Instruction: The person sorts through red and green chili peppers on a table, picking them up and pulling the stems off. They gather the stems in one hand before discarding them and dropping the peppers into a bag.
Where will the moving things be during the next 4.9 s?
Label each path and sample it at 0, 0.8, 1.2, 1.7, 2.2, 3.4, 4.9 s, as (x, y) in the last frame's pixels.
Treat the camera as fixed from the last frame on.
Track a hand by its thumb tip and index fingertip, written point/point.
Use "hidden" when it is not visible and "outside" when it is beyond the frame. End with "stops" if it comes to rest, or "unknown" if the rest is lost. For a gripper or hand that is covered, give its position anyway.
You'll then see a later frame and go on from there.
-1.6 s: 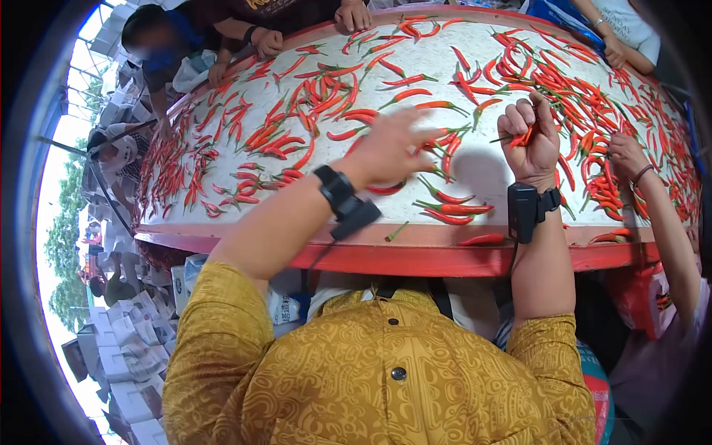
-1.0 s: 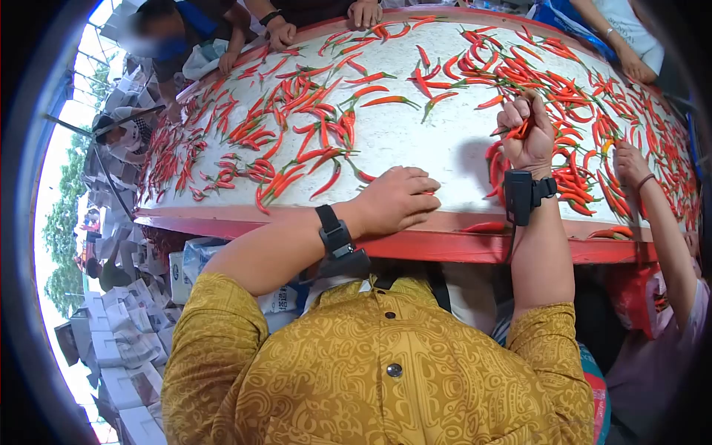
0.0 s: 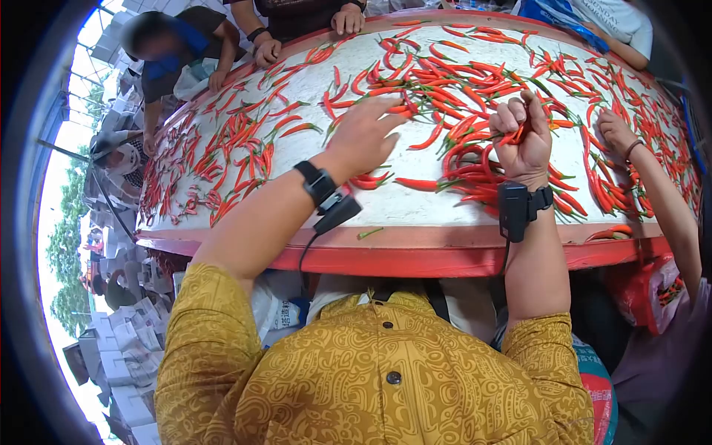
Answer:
bunch of chili peppers: (512, 136) (577, 145) (607, 147) (629, 152) (650, 171) (669, 182) (693, 178)
green chili stem: (370, 233) (370, 233) (370, 233) (543, 226) (615, 185) hidden hidden
yellow-orange chili pepper: (548, 131) (548, 131) (548, 131) (548, 131) (548, 131) (609, 118) (695, 176)
left hand: (395, 136)/(401, 121) (507, 202)/(521, 173) (463, 161)/(478, 136) (541, 227)/(535, 218) (614, 193)/(610, 191) (611, 128)/(600, 126) (668, 160)/(666, 147)
right hand: (541, 100)/(527, 93) (593, 114)/(583, 111) (620, 121)/(612, 115) (639, 128)/(634, 123) (659, 138)/(652, 137) (671, 161)/(668, 162) (698, 168)/(695, 171)

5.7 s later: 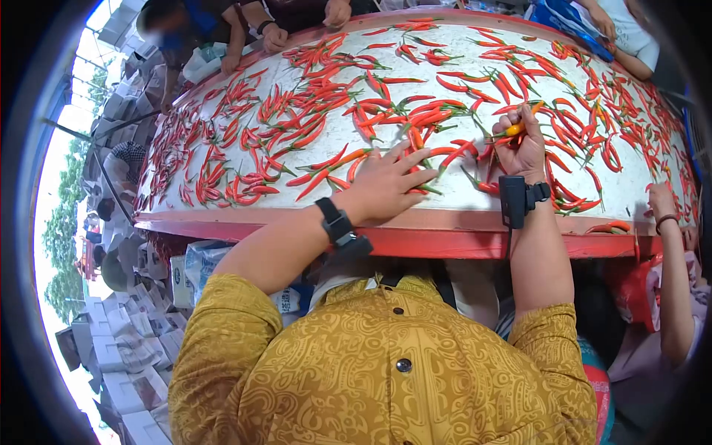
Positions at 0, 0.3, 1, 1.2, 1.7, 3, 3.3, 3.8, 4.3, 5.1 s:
bunch of chili peppers: (512, 132) (534, 135) (592, 146) (606, 151) (628, 158) (663, 175) (669, 177) (672, 184) (685, 181) (691, 187)
yellow-orange chili pepper: (515, 129) (537, 132) (594, 143) (607, 148) (629, 156) (663, 173) (669, 176) (671, 187) (685, 182) (690, 189)
orange chili pepper: hidden hidden hidden hidden (599, 111) (599, 111) (603, 114) (672, 169) (686, 177) hidden
curved yellow chili pepper: hidden hidden hidden hidden hidden (667, 170) (667, 170) (667, 170) (667, 170) (678, 158)
left hand: (418, 193)/(433, 171) (349, 180)/(358, 162) (454, 139)/(443, 107) (431, 133)/(414, 100) (539, 187)/(545, 172) (611, 127)/(605, 122) (603, 114)/(600, 106) (668, 174)/(668, 155) (647, 169)/(648, 158) (678, 164)/(676, 153)
right hand: (527, 107)/(521, 116) (550, 110)/(544, 116) (606, 126)/(600, 131) (620, 131)/(614, 136) (639, 140)/(634, 145) (669, 160)/(666, 164) (674, 164)/(670, 166) (674, 174)/(670, 171) (689, 174)/(686, 172) (693, 179)/(691, 176)

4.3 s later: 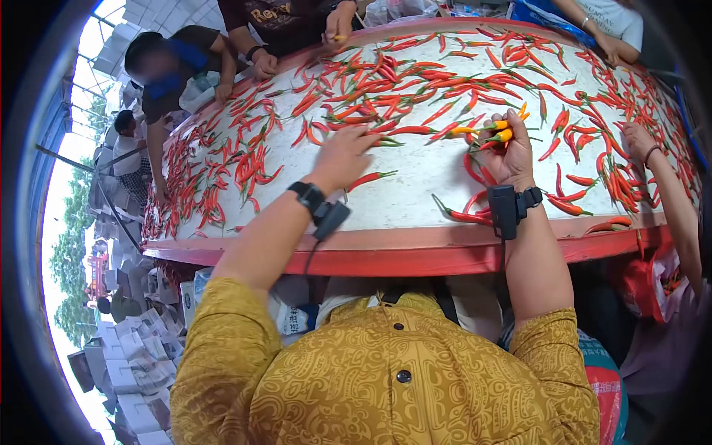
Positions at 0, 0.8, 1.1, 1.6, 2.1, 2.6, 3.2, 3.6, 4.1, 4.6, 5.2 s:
bunch of chili peppers: (501, 133) (554, 137) (575, 149) (623, 138) (652, 152) (644, 158) (664, 161) (671, 164) (681, 176) (689, 175) (702, 192)
yellow-orange chili pepper: (504, 135) (553, 144) (574, 161) (625, 144) (654, 156) (659, 159) (664, 162) (671, 166) (681, 180) (689, 179) (701, 197)
curved yellow chili pepper: (462, 130) (478, 100) (574, 129) (624, 130) (653, 144) hidden hidden hidden hidden hidden hidden
orange-red chili pepper: hidden hidden hidden (565, 207) (600, 173) (633, 146) hidden hidden hidden hidden hidden
left hand: (369, 155)/(375, 138) (480, 112)/(473, 95) (573, 159)/(572, 124) (504, 157)/(508, 140) (598, 168)/(596, 163) (643, 156)/(639, 149) (593, 103)/(589, 93) (591, 105)/(586, 96) (661, 131)/(648, 129) (693, 156)/(681, 143) unknown
right hand: (512, 114)/(502, 115) (550, 121)/(547, 117) (574, 129)/(565, 127) (630, 126)/(628, 125) (659, 138)/(657, 140) (639, 161)/(637, 151) (666, 146)/(664, 150) (671, 150)/(670, 152) (681, 165)/(678, 162) (690, 163)/(687, 158) (701, 180)/(698, 178)

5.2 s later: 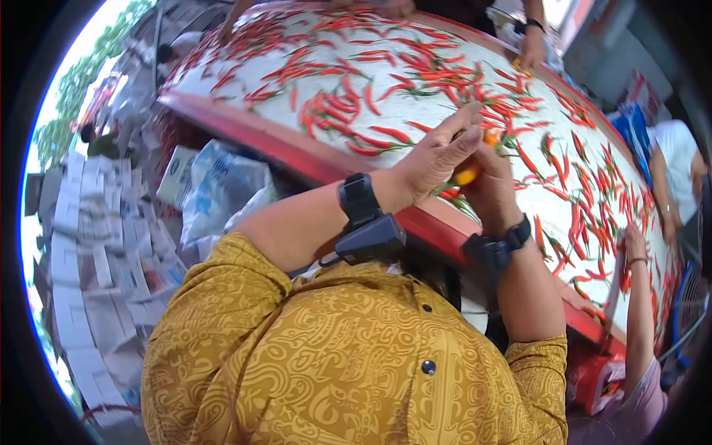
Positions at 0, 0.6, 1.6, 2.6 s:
bunch of chili peppers: (473, 165) (259, 189) hidden hidden
left hand: (476, 127)/(475, 107) (240, 180)/(255, 172) (526, 250)/(532, 228) (550, 143)/(542, 135)
right hand: (471, 138)/(466, 134) (252, 163)/(267, 153) (643, 235)/(639, 231) (650, 273)/(645, 271)

